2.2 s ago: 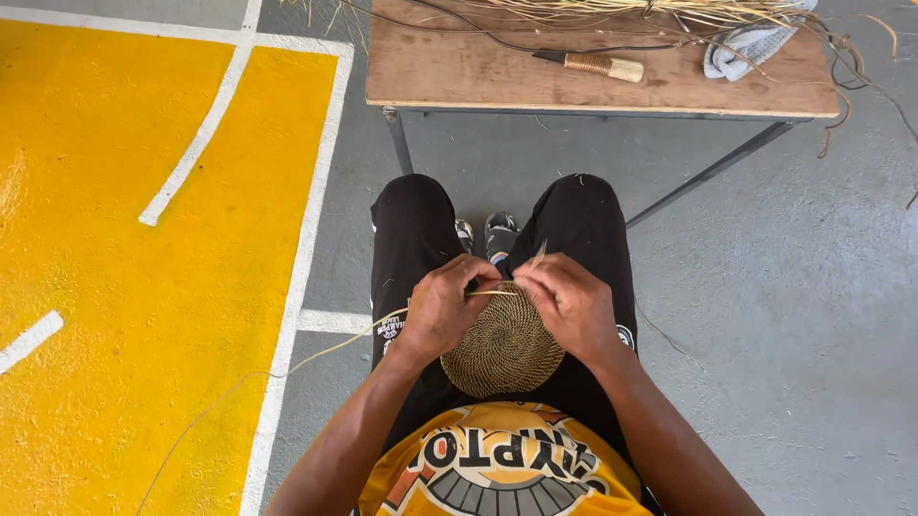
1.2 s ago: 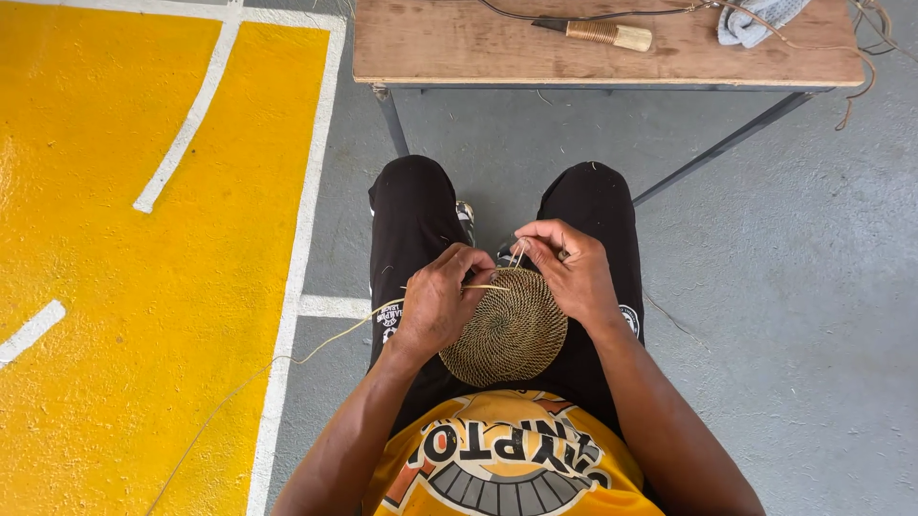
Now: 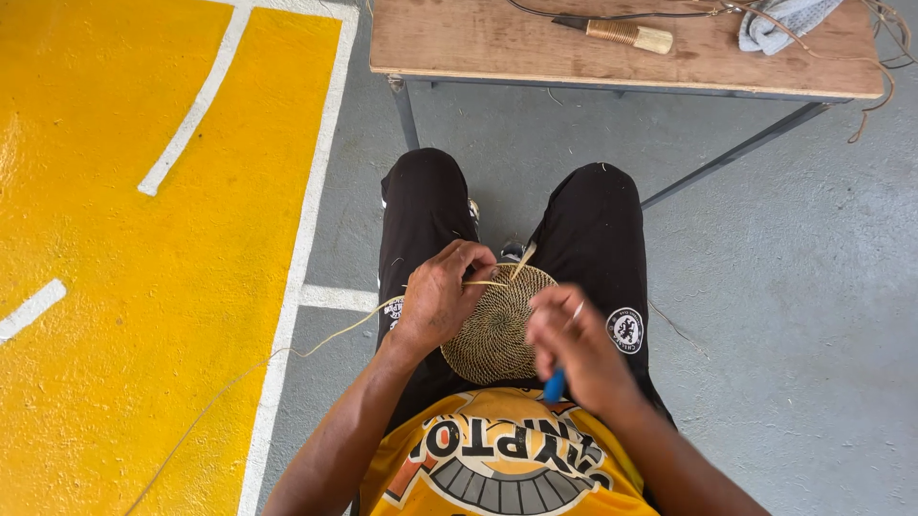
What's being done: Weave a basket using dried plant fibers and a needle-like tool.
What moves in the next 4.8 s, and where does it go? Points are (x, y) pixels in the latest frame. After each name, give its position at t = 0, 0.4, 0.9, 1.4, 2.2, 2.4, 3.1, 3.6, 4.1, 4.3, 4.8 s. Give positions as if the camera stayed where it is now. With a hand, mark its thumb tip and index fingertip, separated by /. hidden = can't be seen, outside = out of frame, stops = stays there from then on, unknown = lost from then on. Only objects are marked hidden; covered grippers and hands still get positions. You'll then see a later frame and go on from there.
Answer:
round woven basket base: (499, 325) (498, 318) (511, 305) (517, 311) (519, 313) (519, 316) (520, 329) (519, 329) (519, 328) (519, 329) (507, 331)
blue-handled awl: (554, 381) (507, 311) (505, 321) (508, 340) (507, 344) (516, 338) (580, 255) (562, 261) (569, 260) (560, 262) hidden
long dried fiber strand: (341, 333) (336, 338) (336, 346) (336, 345) (335, 348) (335, 350) (340, 327) (341, 329) stops
left hand: (489, 270)/(485, 263) (477, 270)/(472, 262) (476, 261)/(466, 256) (479, 274)/(470, 269) (480, 278)/(470, 272) (482, 276)/(471, 270) (510, 275)/(500, 274) (506, 279)/(500, 273) (504, 280)/(501, 273) (506, 280)/(502, 272) (499, 272)/(495, 266)
right hand: (547, 314)/(537, 303) (511, 316)/(500, 288) (510, 299)/(491, 272) (502, 310)/(490, 284) (497, 314)/(488, 277) (509, 309)/(495, 279) (542, 242)/(542, 224) (529, 254)/(523, 241) (534, 255)/(527, 246) (529, 260)/(521, 253) (520, 280)/(520, 266)

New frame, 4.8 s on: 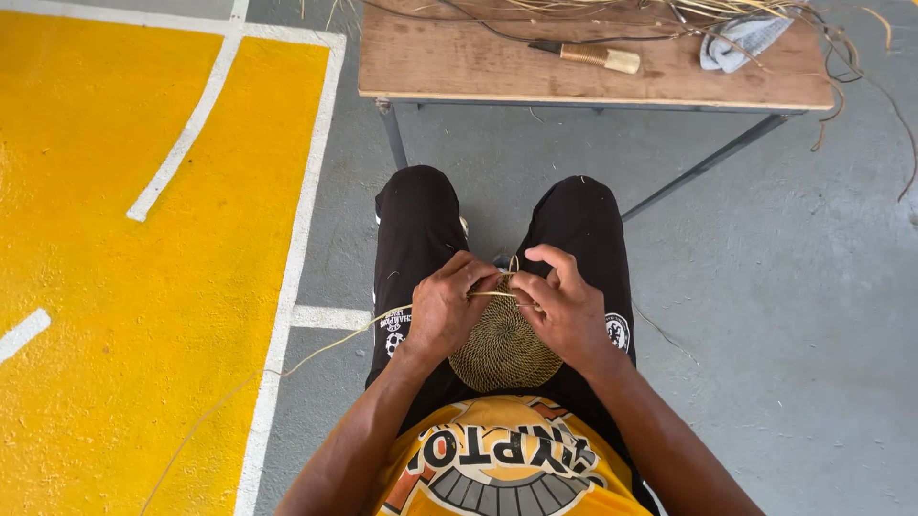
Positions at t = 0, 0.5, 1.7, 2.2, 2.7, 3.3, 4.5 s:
round woven basket base: (503, 340) (504, 337) (526, 341) stops
left hand: (496, 282)/(492, 276) (501, 283)/(489, 285) (510, 294)/(504, 286) stops
right hand: (516, 290)/(516, 276) (518, 330)/(519, 318) (527, 277)/(524, 269) (530, 279)/(528, 273) (528, 277)/(522, 275) (528, 284)/(523, 280) (529, 286)/(524, 279)

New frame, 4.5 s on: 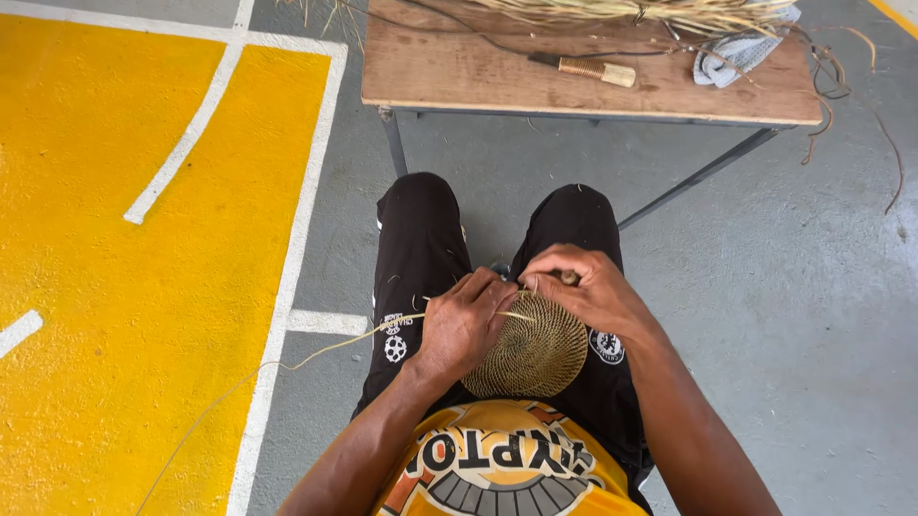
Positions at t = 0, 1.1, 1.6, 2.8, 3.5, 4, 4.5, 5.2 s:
round woven basket base: (526, 347) (515, 331) (516, 340) (515, 345) stops
blue-handled awl: (569, 278) hidden (562, 295) (571, 309) (567, 311) (565, 306) (566, 309) (559, 311)
long dried fiber strand: (339, 345) (338, 345) (329, 341) (296, 340) (293, 349) (298, 355) (301, 351) (293, 362)
left hand: (514, 300)/(507, 290) (497, 288)/(489, 288) (493, 301)/(497, 276) (490, 288)/(495, 282) (484, 291)/(491, 285) (492, 293)/(500, 287) (499, 293)/(504, 285) (478, 292)/(498, 282)
right hand: (529, 288)/(523, 282) (512, 353)/(513, 354) (534, 288)/(535, 278) (539, 296)/(539, 287) (537, 297)/(537, 289) (531, 303)/(534, 289) (529, 304)/(528, 288) (520, 305)/(517, 289)

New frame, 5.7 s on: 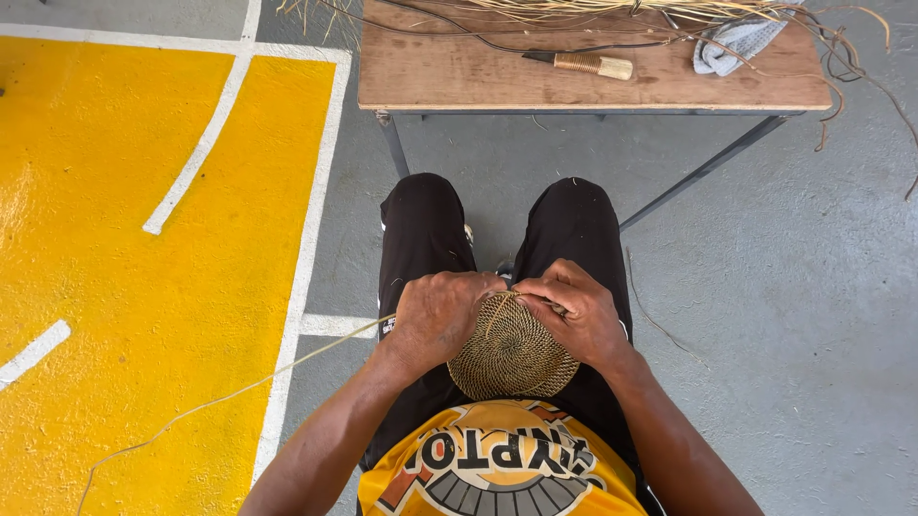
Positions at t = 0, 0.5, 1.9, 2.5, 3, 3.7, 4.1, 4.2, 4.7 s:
blue-handled awl: (558, 310) (558, 304) hidden (547, 296) (547, 299) (523, 309) (523, 295) (527, 275) (518, 268)
long dried fiber strand: (290, 365) (300, 400) (296, 385) (296, 382) (297, 398) (297, 397) (294, 391) stops
left hand: (489, 292)/(499, 286) (481, 291)/(496, 277) (483, 290)/(482, 288) (486, 286)/(483, 282) (492, 297)/(487, 289) (482, 290)/(480, 285) stops
right hand: (519, 301)/(517, 287) (520, 293)/(518, 278) (514, 287)/(503, 281) (510, 290)/(504, 276) (507, 301)/(505, 288) (499, 295)/(501, 290) (499, 280)/(500, 275) (499, 267)/(505, 264) (497, 263)/(484, 247)

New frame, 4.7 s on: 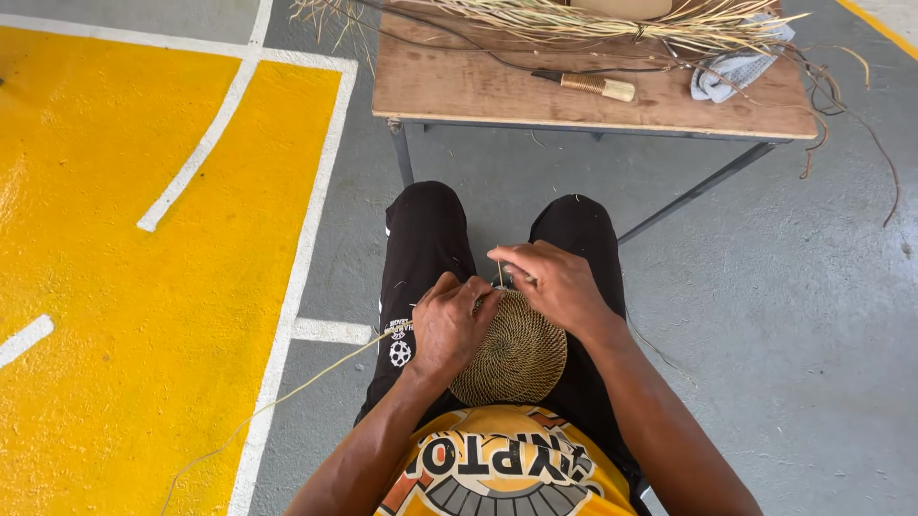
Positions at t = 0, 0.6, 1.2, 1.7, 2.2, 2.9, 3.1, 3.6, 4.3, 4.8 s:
blue-handled awl: (525, 277) (534, 277) (542, 274) (541, 277) (540, 276) (537, 277) (596, 255) (518, 372) (487, 359) (486, 362)
right hand: (504, 271)/(493, 255) (507, 276)/(501, 267) (509, 277)/(500, 272) (507, 279)/(499, 274) (508, 279)/(500, 274) (512, 281)/(507, 273) (567, 251)/(564, 244) (508, 358)/(500, 365) (494, 333)/(478, 346) (493, 335)/(478, 350)

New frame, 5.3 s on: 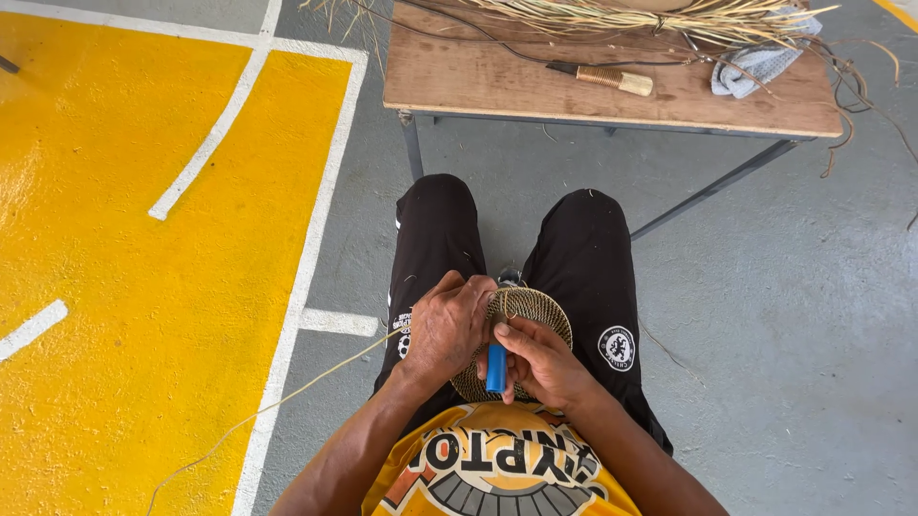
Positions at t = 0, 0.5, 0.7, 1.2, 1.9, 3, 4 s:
blue-handled awl: (496, 355) (496, 361) (493, 361) (490, 363) (499, 362) (552, 268) (555, 274)
left hand: (491, 294)/(488, 289) (487, 291)/(486, 291) (487, 290)/(487, 290) (487, 293)/(488, 293) (488, 293)/(487, 289) (518, 299)/(503, 297) (511, 296)/(503, 292)
right hand: (505, 323)/(489, 338) (494, 338)/(483, 350) (493, 336)/(479, 348) (490, 339)/(474, 349) (496, 344)/(478, 342) (520, 272)/(519, 256) (525, 274)/(519, 264)

